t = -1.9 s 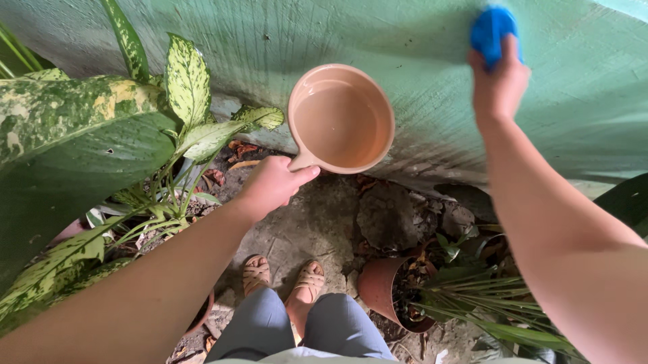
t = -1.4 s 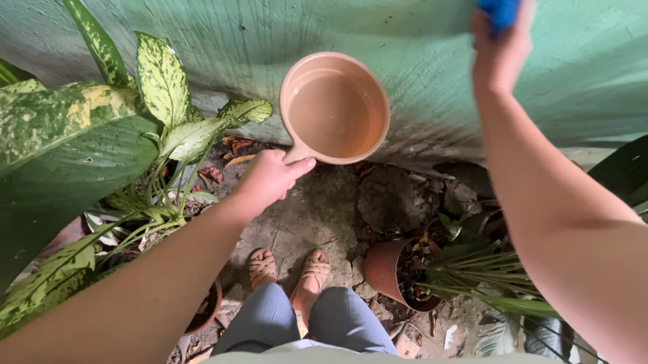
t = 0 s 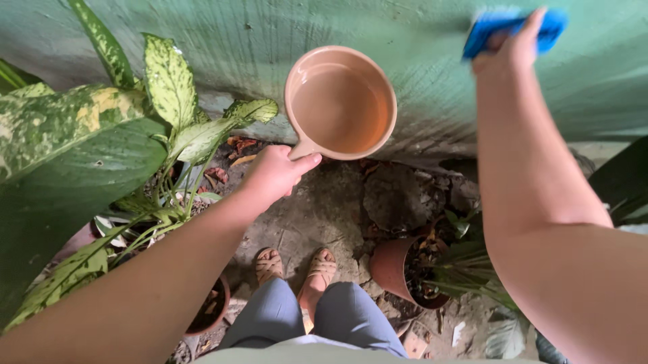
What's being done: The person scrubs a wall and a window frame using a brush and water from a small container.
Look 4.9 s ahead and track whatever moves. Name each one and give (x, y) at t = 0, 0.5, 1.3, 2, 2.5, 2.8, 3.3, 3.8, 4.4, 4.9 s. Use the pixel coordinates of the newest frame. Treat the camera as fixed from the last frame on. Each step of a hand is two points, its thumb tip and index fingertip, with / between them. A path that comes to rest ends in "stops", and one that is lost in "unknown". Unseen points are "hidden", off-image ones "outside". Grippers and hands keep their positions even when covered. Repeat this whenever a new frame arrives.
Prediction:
beige plastic water dipper: (340, 103) (348, 96) (336, 114) (369, 89) (376, 97) (376, 96) (359, 96) (356, 95) (328, 107) (293, 109)
blue scrub brush: (513, 33) (512, 19) (507, 22) (580, 37) (553, 45) (484, 36) (530, 50) (557, 45) (502, 22) outside
left hand: (318, 156)/(301, 172) (326, 152)/(308, 167) (316, 167)/(297, 184) (341, 145)/(322, 158) (346, 153)/(325, 166) (346, 153)/(324, 167) (329, 151)/(309, 167) (325, 152)/(305, 167) (304, 165)/(287, 181) (276, 172)/(263, 189)
right hand: (542, 15)/(514, 40) (553, 16)/(525, 34) (568, 15)/(532, 23) (593, 35)/(552, 44) (587, 23)/(548, 39) (543, 38)/(506, 49) (559, 36)/(522, 44) (561, 5)/(531, 16) outside outside

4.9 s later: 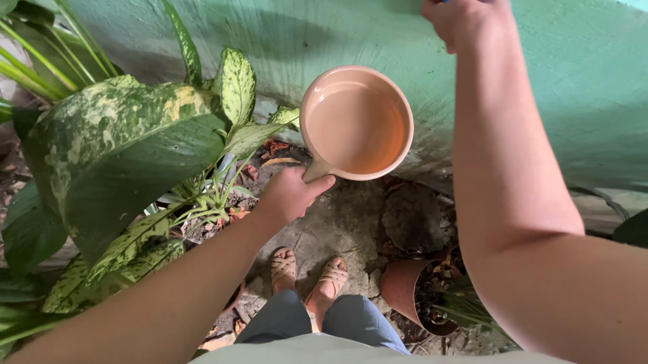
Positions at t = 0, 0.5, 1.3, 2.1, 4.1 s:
beige plastic water dipper: (356, 123) (323, 129) (317, 125) (285, 130) (297, 145)
blue scrub brush: (446, 1) (421, 18) (323, 141) hidden (350, 41)
left hand: (332, 181)/(316, 195) (301, 188)/(288, 203) (295, 187)/(281, 202) (273, 190)/(261, 207) (283, 203)/(274, 220)
right hand: (461, 7)/(458, 21) (411, 35)/(432, 9) (308, 134)/(314, 138) unknown

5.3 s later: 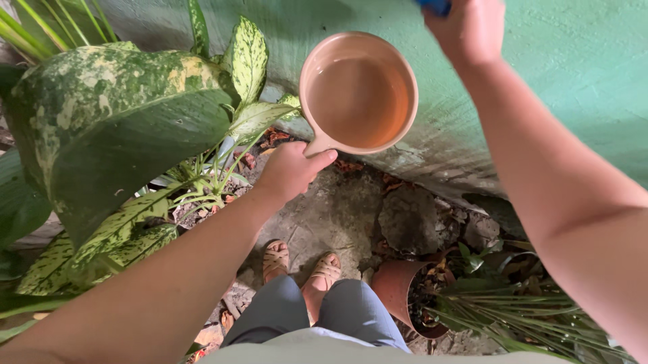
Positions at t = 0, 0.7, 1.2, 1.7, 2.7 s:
beige plastic water dipper: (357, 94) (327, 99) (327, 90) (323, 101) (342, 99)
blue scrub brush: hidden (380, 12) outside outside (374, 3)
left hand: (333, 155)/(317, 170) (307, 161)/(295, 180) (308, 150)/(292, 167) (302, 160)/(285, 178) (317, 155)/(300, 173)

